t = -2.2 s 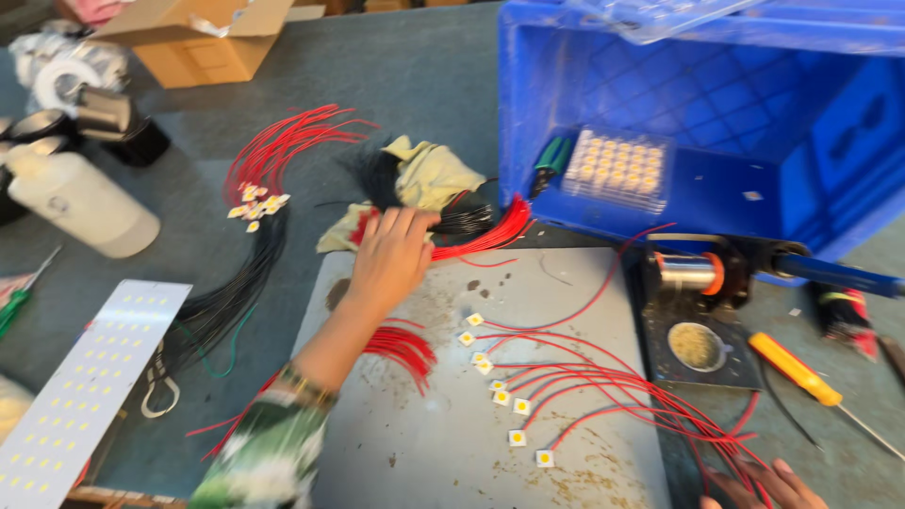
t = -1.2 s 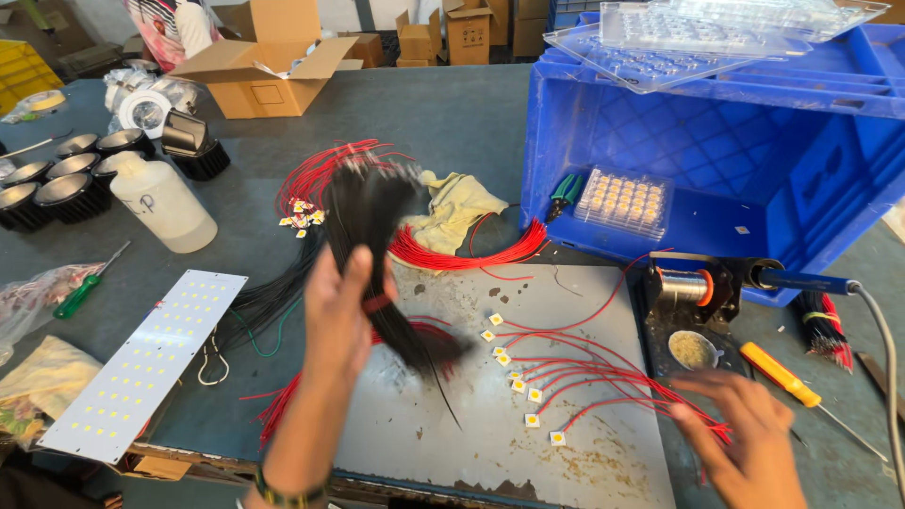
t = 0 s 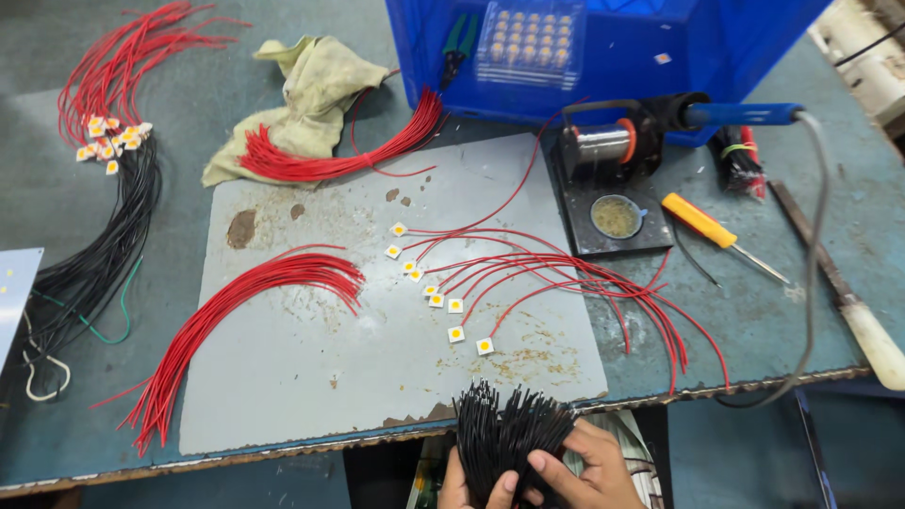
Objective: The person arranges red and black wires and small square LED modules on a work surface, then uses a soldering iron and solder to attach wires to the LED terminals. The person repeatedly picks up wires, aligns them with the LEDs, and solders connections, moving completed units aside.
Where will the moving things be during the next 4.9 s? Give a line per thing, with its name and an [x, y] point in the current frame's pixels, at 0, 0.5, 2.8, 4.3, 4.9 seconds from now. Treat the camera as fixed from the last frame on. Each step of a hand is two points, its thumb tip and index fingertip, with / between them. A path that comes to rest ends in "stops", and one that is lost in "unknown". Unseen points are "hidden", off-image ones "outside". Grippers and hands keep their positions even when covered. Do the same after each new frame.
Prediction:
large banded bundle of black wires: [503, 452] [496, 460] [332, 133] [324, 138] [324, 138]
small bunch of black wires: hidden [557, 439] [617, 368] [552, 394] [535, 435]
left hand: [509, 471]/[490, 428] [506, 471]/[478, 437] [410, 148]/[398, 114] [481, 453]/[491, 426] [502, 484]/[497, 466]
right hand: [536, 464]/[529, 436] [536, 465]/[535, 457] [903, 320]/[888, 344] [534, 389]/[541, 433] [543, 359]/[543, 425]

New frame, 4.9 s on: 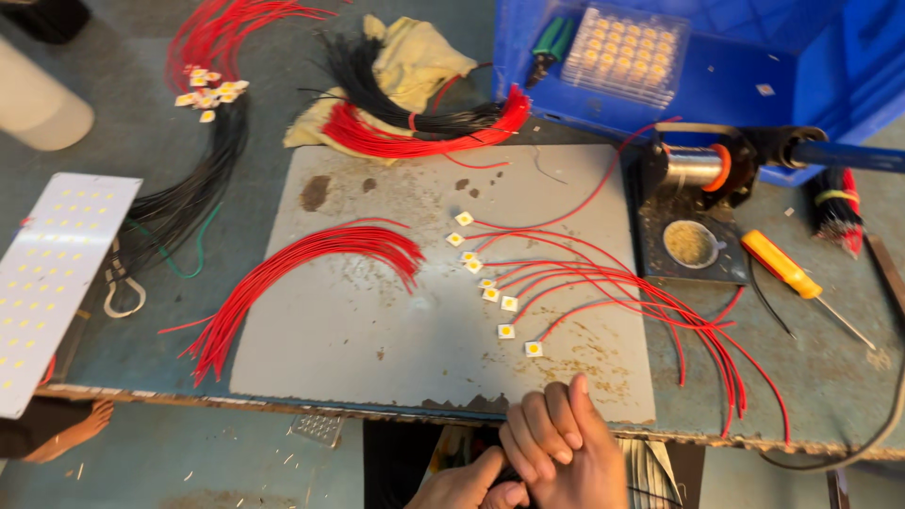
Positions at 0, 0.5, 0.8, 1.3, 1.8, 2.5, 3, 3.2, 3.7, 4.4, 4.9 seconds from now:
small bunch of black wires: [560, 447] [539, 481] [551, 478] [565, 467] [491, 448] [463, 455] [408, 445] [416, 444] [436, 441] [439, 439] [467, 452]
left hand: [515, 489]/[510, 470] [524, 502]/[527, 507] [536, 497]/[539, 501] [543, 489]/[543, 477] [478, 470]/[477, 431] [446, 477]/[455, 501] [397, 467]/[403, 502] [400, 468]/[411, 500] [414, 464]/[424, 493] [424, 455]/[431, 485] [449, 469]/[456, 491]
right hand: [586, 372]/[576, 438] [659, 421]/[487, 383] [685, 429]/[501, 375] [736, 397]/[531, 345] [559, 422]/[541, 408] [520, 434]/[532, 419] [463, 421]/[478, 419] [486, 401]/[489, 382] [492, 417]/[489, 415] [491, 429]/[495, 414] [588, 431]/[480, 324]

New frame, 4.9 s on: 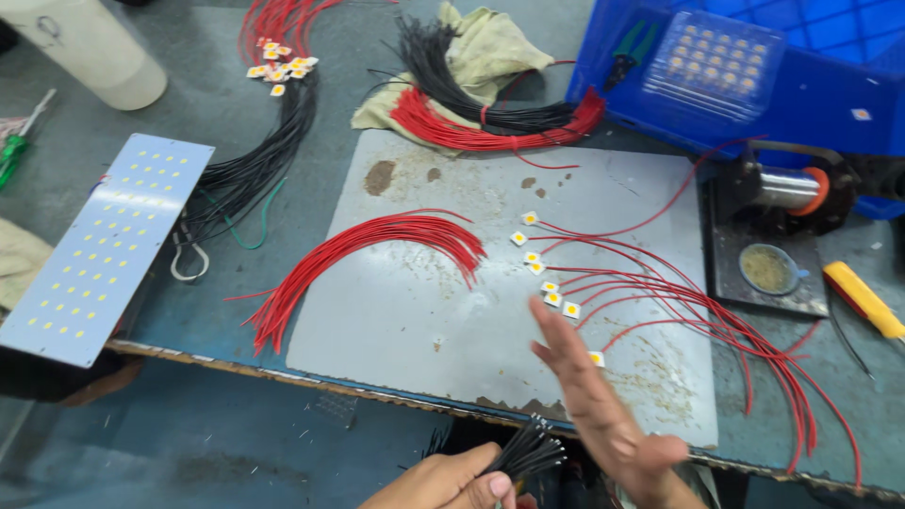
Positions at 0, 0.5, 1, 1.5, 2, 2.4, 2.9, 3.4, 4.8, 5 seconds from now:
small bunch of black wires: [520, 457] [530, 458] [544, 424] [519, 452] [597, 323] [529, 334] [541, 329] [571, 293] [552, 319] [552, 314]
left hand: [504, 472]/[505, 494] [520, 474]/[512, 494] [529, 447]/[525, 474] [518, 471]/[506, 440] [664, 343]/[629, 322] [711, 255]/[700, 251] [687, 257]/[679, 253] [722, 245]/[696, 238] [714, 254]/[707, 245] [723, 260]/[698, 249]
right hand: [674, 456]/[547, 330] [684, 456]/[521, 318] [637, 442]/[542, 366] [553, 461]/[543, 459] [534, 473]/[503, 351] [531, 361]/[506, 298] [554, 357]/[520, 316] [538, 361]/[500, 344] [532, 351]/[505, 341] [527, 352]/[498, 345]

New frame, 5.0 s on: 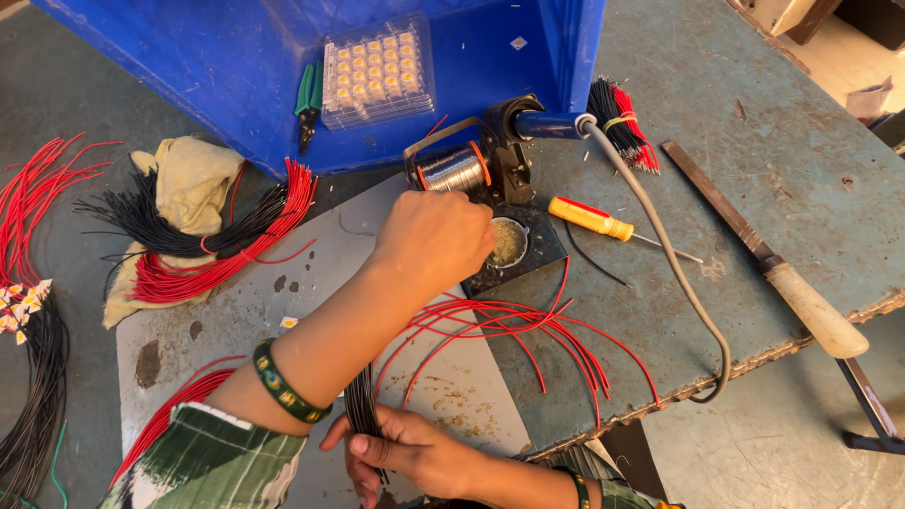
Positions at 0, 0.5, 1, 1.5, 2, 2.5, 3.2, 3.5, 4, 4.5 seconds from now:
small bunch of black wires: [358, 389] [360, 372] [358, 387] [307, 380] outside outside outside [182, 502] [171, 506] outside
loose bunch of red wires: [172, 407] [172, 407] [172, 407] [172, 407] [172, 407] [172, 416] [137, 369] stops
left hand: [490, 231]/[470, 232] [480, 237]/[467, 256] [486, 232]/[469, 255] [391, 220]/[395, 245] outside outside outside [280, 401]/[267, 403] [292, 424]/[253, 408] [284, 440]/[270, 438]
right hand: [356, 438]/[332, 446] [355, 443]/[331, 447] [356, 451]/[335, 456] outside outside [185, 426]/[165, 421] [298, 286]/[285, 276] [431, 280]/[418, 271] [528, 316]/[512, 302] [612, 293]/[601, 284]

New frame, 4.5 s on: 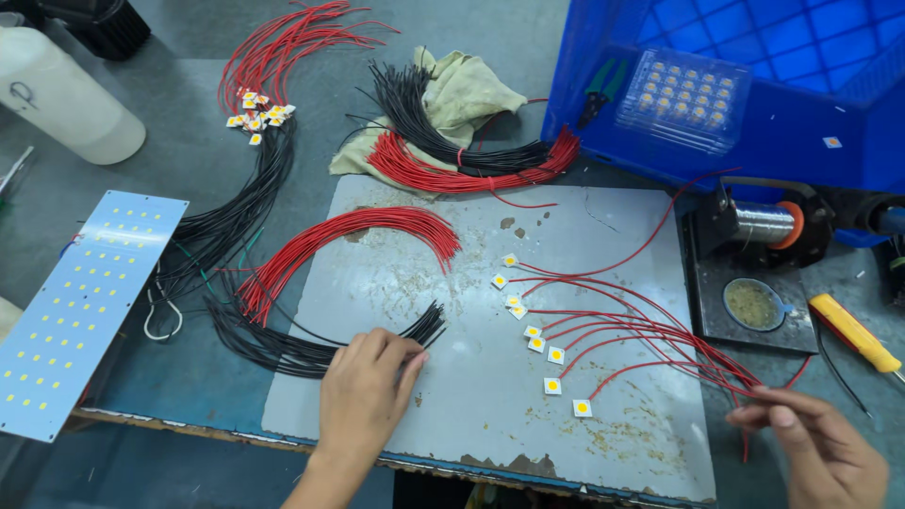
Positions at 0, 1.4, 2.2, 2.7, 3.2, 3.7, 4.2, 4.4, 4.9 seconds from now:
small bunch of black wires: [311, 359] [330, 360] stops
blue-handled soldering iron: [891, 221] hidden [748, 397] [712, 401] [700, 410] [688, 418] [683, 421] [681, 421] [677, 431]
single black wire: hidden [381, 407] [406, 407] stops
left hand: [424, 359]/[415, 350] [509, 429]/[508, 417] [563, 448]/[558, 441] stops
right hand: [780, 411]/[764, 396] outside [789, 429]/[756, 388] [764, 448]/[725, 405] [745, 462]/[709, 416] [727, 475]/[693, 427] [724, 482]/[693, 427] [721, 479]/[691, 427] [710, 492]/[684, 442]

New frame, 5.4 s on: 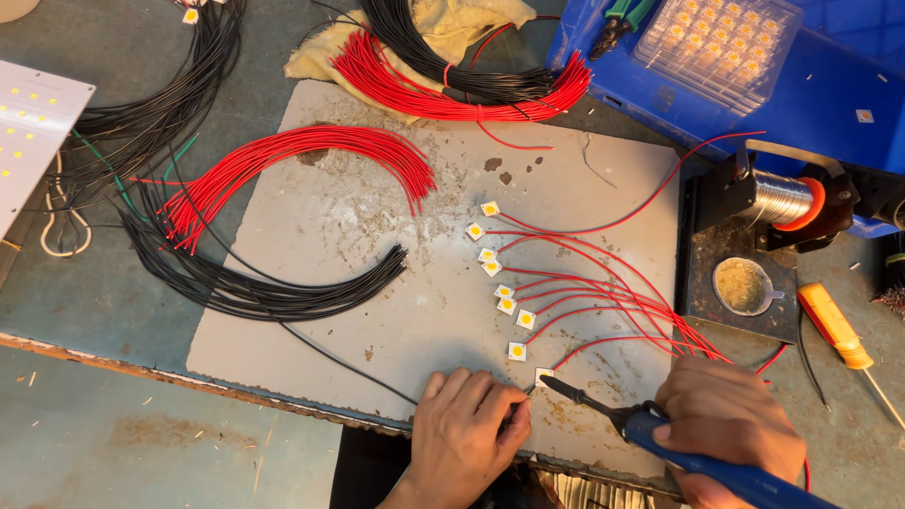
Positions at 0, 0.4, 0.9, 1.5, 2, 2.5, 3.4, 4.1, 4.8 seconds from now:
blue-handled soldering iron: [665, 441] [654, 436] [653, 429] [718, 331] [719, 322] [714, 350] [646, 371] [621, 382] [610, 384]
single black wire: hidden hidden hidden hidden hidden [261, 318] [290, 357] stops
left hand: [524, 407]/[513, 407] [525, 407]/[512, 408] [524, 405]/[513, 404] [533, 410]/[516, 396] [384, 294]/[370, 280] [426, 325]/[419, 315] [498, 381]/[492, 370] stops
right hand: [682, 482]/[672, 428] [676, 479]/[652, 421] [680, 478]/[664, 418] [752, 384]/[767, 330] [759, 376]/[770, 315] [773, 387]/[763, 334] [669, 383]/[653, 349] [637, 409]/[622, 362] [616, 408]/[608, 363]

